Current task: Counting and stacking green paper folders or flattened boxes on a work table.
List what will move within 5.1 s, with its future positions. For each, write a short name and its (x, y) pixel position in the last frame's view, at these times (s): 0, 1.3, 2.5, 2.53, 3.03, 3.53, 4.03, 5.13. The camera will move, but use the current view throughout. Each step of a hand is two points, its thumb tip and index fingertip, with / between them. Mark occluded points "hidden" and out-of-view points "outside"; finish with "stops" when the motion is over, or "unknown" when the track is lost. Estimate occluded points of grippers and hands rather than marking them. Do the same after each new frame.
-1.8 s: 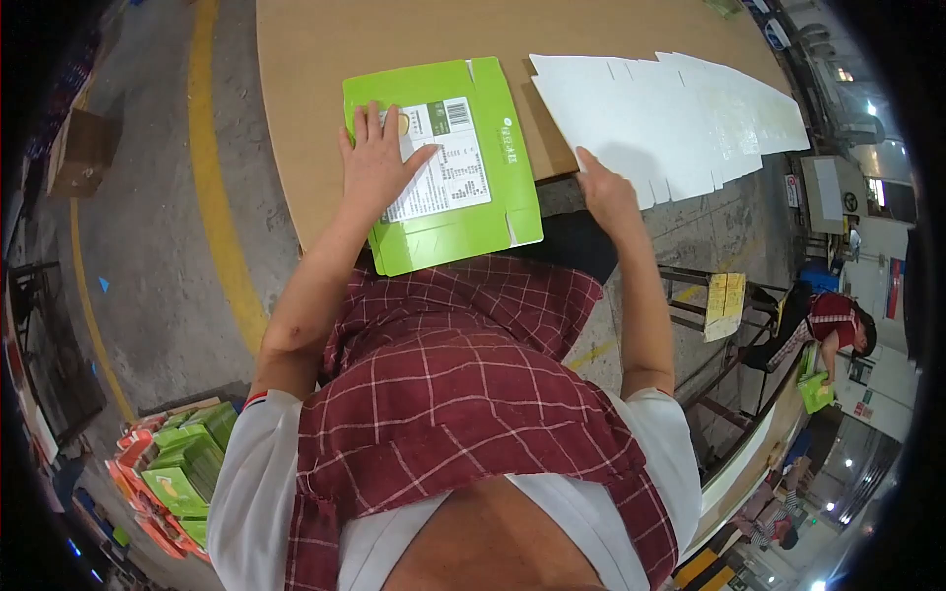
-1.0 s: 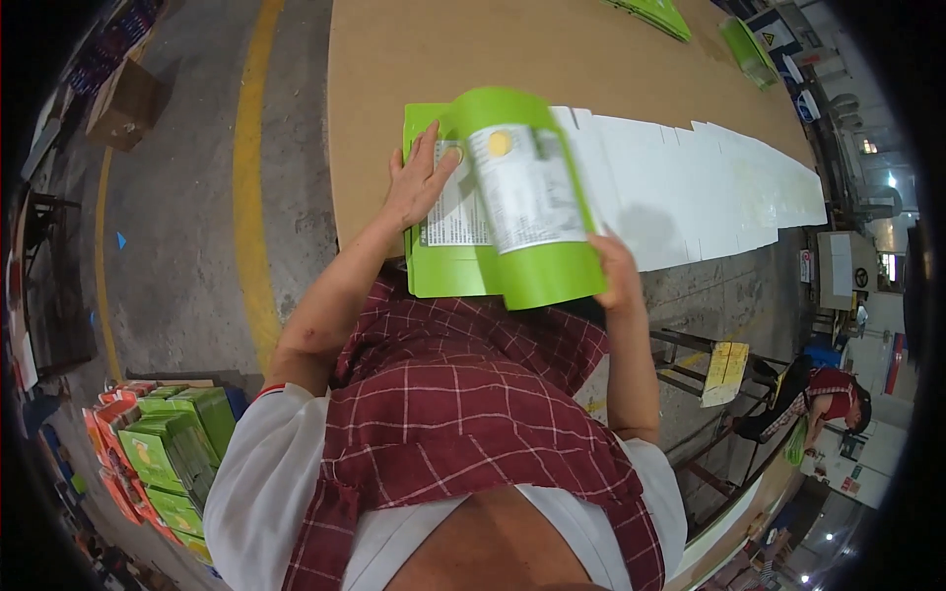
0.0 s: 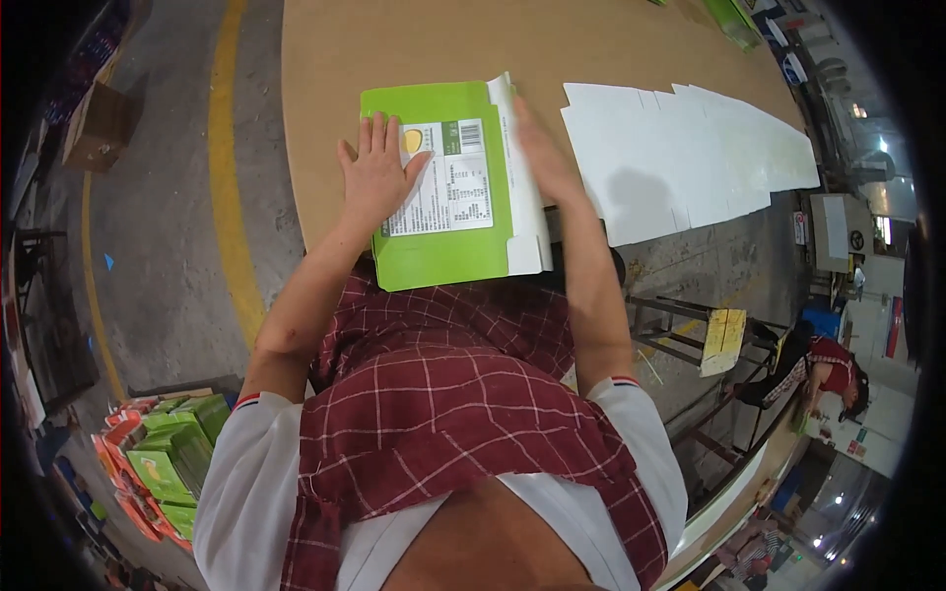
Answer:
green and white flat carton: (448, 183) (388, 224) hidden hidden hidden hidden hidden hidden
green and white flat carton: (624, 160) (457, 169) (455, 182) (453, 182) (451, 185) (451, 185) (451, 185) hidden
green and white flat carton: hidden (631, 157) (631, 157) (631, 157) (631, 157) (582, 157) (445, 176) (390, 239)
left hand: (422, 153)/(388, 118) (405, 152)/(385, 113) (414, 155)/(396, 123) (414, 155)/(396, 123) (406, 153)/(391, 122) (374, 150)/(358, 121) (396, 139)/(377, 108) (412, 164)/(408, 131)
right hand: (519, 120)/(512, 97) (521, 211)/(518, 178) (558, 145)/(544, 134) (545, 140)/(534, 125) (552, 214)/(558, 186) (554, 177)/(569, 137) (516, 196)/(521, 168) (419, 233)/(417, 193)

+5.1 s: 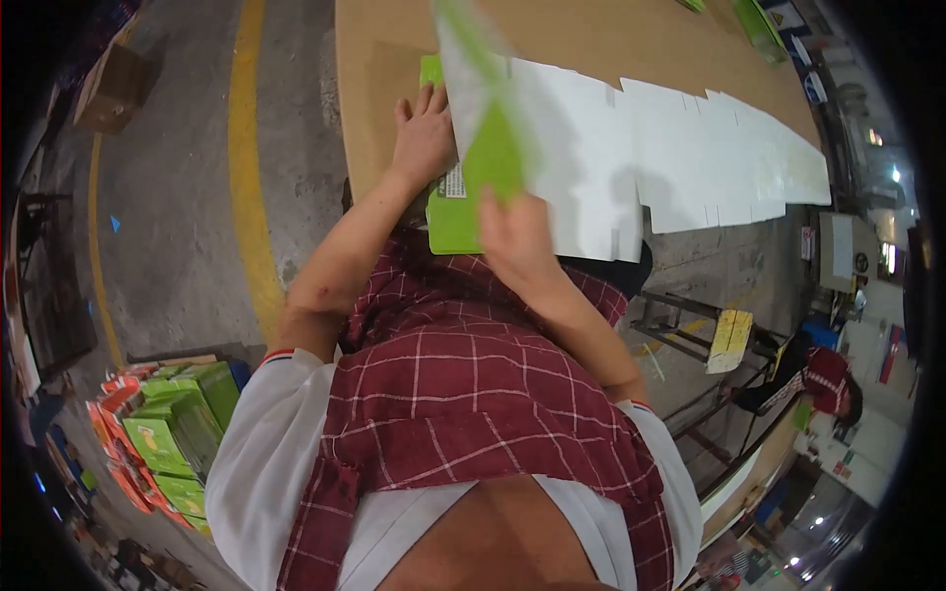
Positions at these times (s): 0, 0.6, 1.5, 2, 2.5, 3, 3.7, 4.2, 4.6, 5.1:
stack of folded green cartons: (452, 207) (452, 207) (452, 207) (452, 207) (452, 207) (535, 157) (577, 93) (521, 147) (499, 158) (499, 158)
green and white flat carton: (510, 133) (610, 92) (519, 150) (510, 147) (492, 152) (489, 145) (478, 98) (482, 140) (476, 155) (476, 155)
green and white flat carton: hidden hidden (679, 160) (679, 160) (679, 160) (679, 160) (679, 160) (679, 160) (667, 151) (550, 147)
left hand: (464, 133)/(464, 101) (468, 108)/(466, 92) (484, 125)/(459, 83) (461, 122)/(457, 93) (458, 120)/(457, 92) (455, 111)/(440, 66) (479, 120)/(463, 83) (450, 159)/(454, 108) (449, 162)/(456, 110) (476, 129)/(458, 89)
right hand: (483, 198)/(485, 158) (588, 210)/(602, 184) (535, 264)/(518, 253) (633, 151)/(609, 140) (530, 152)/(554, 118) (560, 189)/(570, 162) (571, 149)/(576, 131) (576, 163)/(587, 166) (629, 184)/(631, 162) (591, 185)/(596, 157)

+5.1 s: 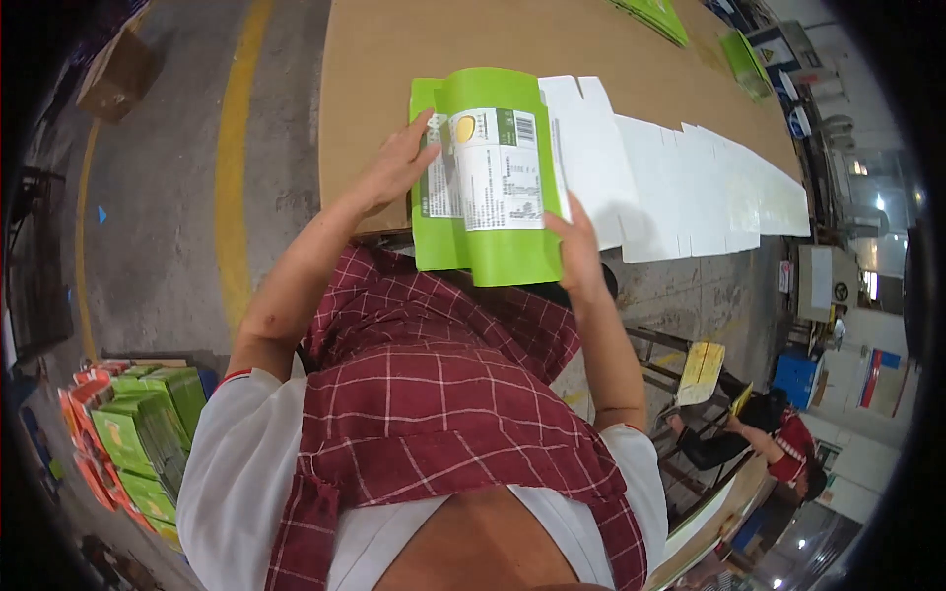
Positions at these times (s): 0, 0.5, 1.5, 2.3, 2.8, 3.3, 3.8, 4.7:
green and white flat carton: (510, 174) (481, 166) (486, 174) (461, 176) (461, 176) hidden hidden hidden
green and white flat carton: hidden (646, 183) (646, 183) (593, 171) (540, 159) (481, 173) (487, 183) (465, 173)
left hand: (442, 157)/(429, 117) (458, 157)/(437, 111) (463, 171)/(444, 123) (460, 167)/(442, 121) (452, 139)/(425, 104) (456, 140)/(430, 104) (463, 161)/(440, 118) (438, 149)/(424, 114)
right hand: (552, 211)/(559, 185) (526, 207)/(530, 182) (513, 211)/(535, 173) (639, 206)/(654, 166) (574, 190)/(569, 162) (525, 198)/(524, 173) (618, 166)/(595, 149) (572, 173)/(588, 150)

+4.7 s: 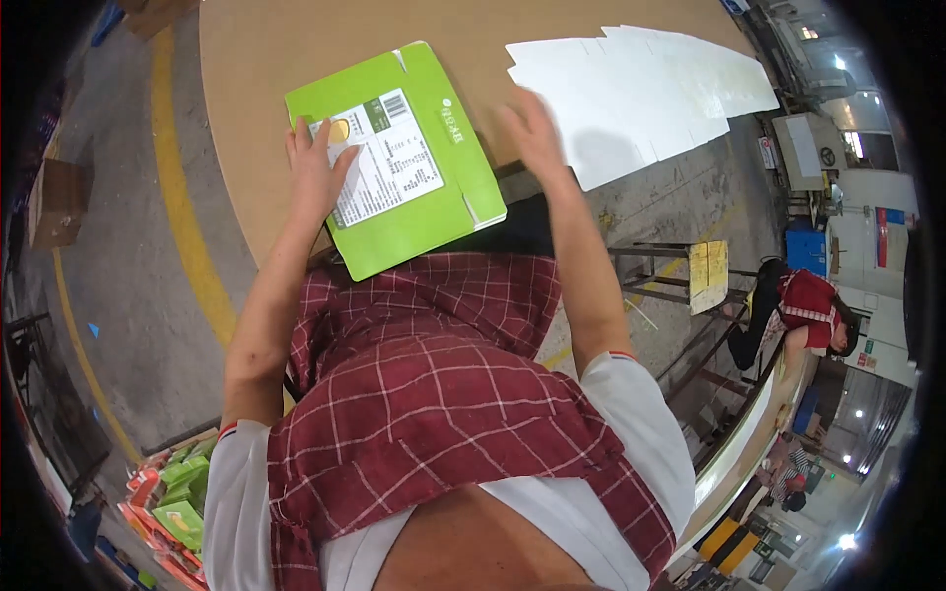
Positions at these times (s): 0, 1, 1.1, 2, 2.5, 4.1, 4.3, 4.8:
green and white flat carton: (584, 111) (494, 104) (462, 119) (407, 141) (410, 156) hidden hidden hidden
green and white flat carton: hidden hidden hidden (548, 149) (548, 149) (398, 151) (388, 153) (399, 158)
left hand: (349, 149)/(324, 121) (364, 137)/(335, 113) (357, 129)/(328, 109) (374, 139)/(336, 112) (385, 142)/(345, 113) (340, 126)/(314, 107) (341, 129)/(311, 105) (357, 147)/(342, 121)
right hand: (494, 121)/(506, 90) (557, 145)/(557, 105) (529, 155)/(523, 123) (463, 68)/(438, 62) (497, 232)/(500, 199) (463, 160)/(453, 139) (444, 161)/(436, 140) (496, 80)/(462, 76)

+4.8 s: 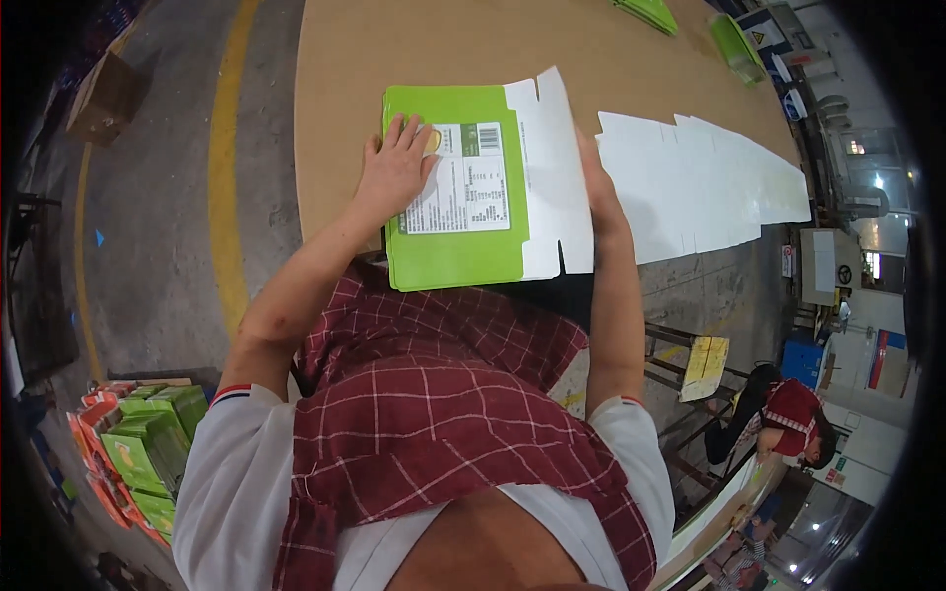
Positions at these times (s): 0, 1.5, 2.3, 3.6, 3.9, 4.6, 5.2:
green and white flat carton: (473, 183) (448, 188) hidden hidden hidden hidden hidden
green and white flat carton: (650, 185) (524, 164) (475, 185) (472, 192) (472, 192) hidden hidden
green and white flat carton: hidden hidden (665, 179) (663, 186) (626, 183) (476, 186) (482, 195)
left hand: (431, 158)/(424, 128) (461, 129)/(439, 100) (468, 156)/(435, 116) (465, 154)/(432, 114) (477, 160)/(445, 116) (444, 147)/(428, 114) (446, 155)/(434, 121)
right hand: (583, 141)/(550, 125) (570, 216)/(574, 183) (595, 200)/(589, 186) (627, 243)/(638, 217) (678, 249)/(689, 213) (591, 224)/(579, 210) (521, 220)/(540, 183)

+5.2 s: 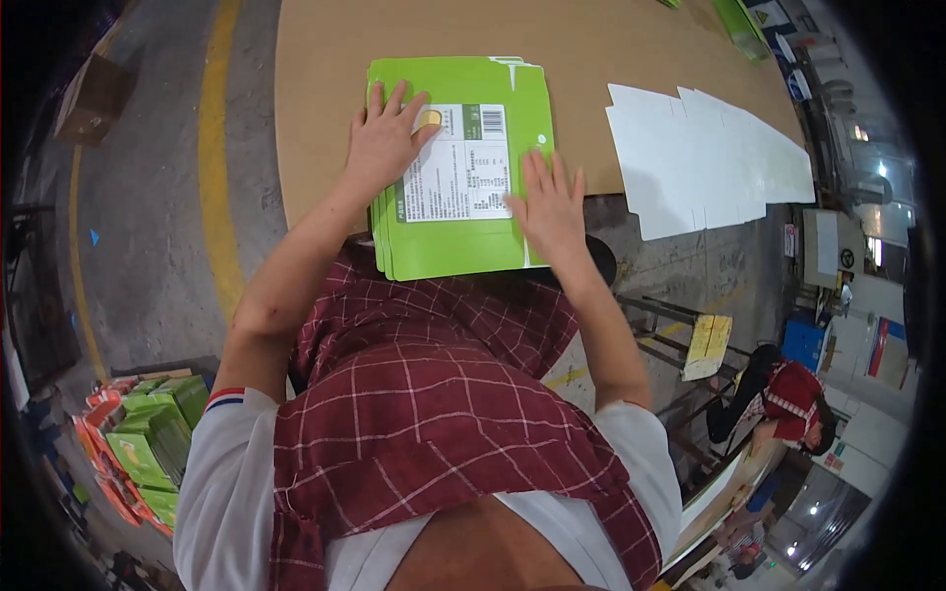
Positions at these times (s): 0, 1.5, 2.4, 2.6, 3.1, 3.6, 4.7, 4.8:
green and white flat carton: (658, 160) (471, 144) (478, 155) (441, 169) (441, 169) (441, 169) hidden hidden
green and white flat carton: hidden (659, 152) (659, 152) (659, 152) (653, 147) (520, 146) (464, 155) (464, 153)
left hand: (431, 127)/(417, 92) (436, 113)/(413, 79) (442, 132)/(426, 107) (405, 120)/(391, 88) unknown
right hand: (512, 191)/(531, 152) (546, 201)/(538, 175) (499, 231)/(519, 188) (551, 231)/(562, 198) (626, 214)/(627, 176) (577, 228)/(567, 194) (590, 186)/(584, 172) (613, 155)/(603, 149)

